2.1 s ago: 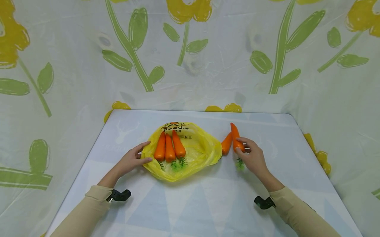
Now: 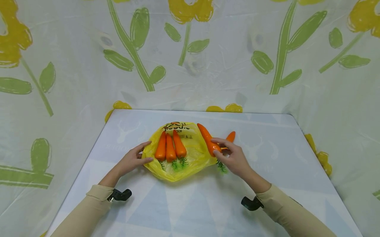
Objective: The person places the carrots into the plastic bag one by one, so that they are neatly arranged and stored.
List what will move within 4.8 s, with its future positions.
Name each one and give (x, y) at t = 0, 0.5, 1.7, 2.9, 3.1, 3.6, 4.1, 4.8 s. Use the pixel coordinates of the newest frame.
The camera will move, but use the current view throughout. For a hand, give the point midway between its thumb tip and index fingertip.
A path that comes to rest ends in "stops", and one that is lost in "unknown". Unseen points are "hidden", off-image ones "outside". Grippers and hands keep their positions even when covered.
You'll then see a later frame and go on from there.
orange toy carrot: (209, 140) (199, 144) (188, 140) (186, 144) stops
right hand: (211, 147) (201, 149) (185, 143) (183, 149) (183, 151) (183, 150) (183, 151) (192, 147)

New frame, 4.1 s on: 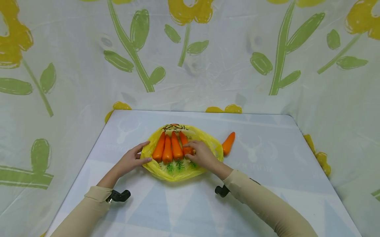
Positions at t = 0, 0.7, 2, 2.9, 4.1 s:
orange toy carrot: (228, 144) (228, 144) (228, 144) (228, 143) (242, 145)
right hand: (183, 151) (192, 147) (221, 142) (223, 145) (239, 148)

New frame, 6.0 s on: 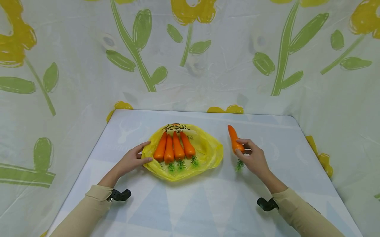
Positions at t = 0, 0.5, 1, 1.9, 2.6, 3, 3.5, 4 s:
orange toy carrot: (235, 140) (228, 141) (217, 142) (195, 141) (195, 138) (195, 142) stops
right hand: (236, 146) (229, 145) (220, 148) (194, 146) (191, 143) (193, 146) (194, 150) (194, 151)

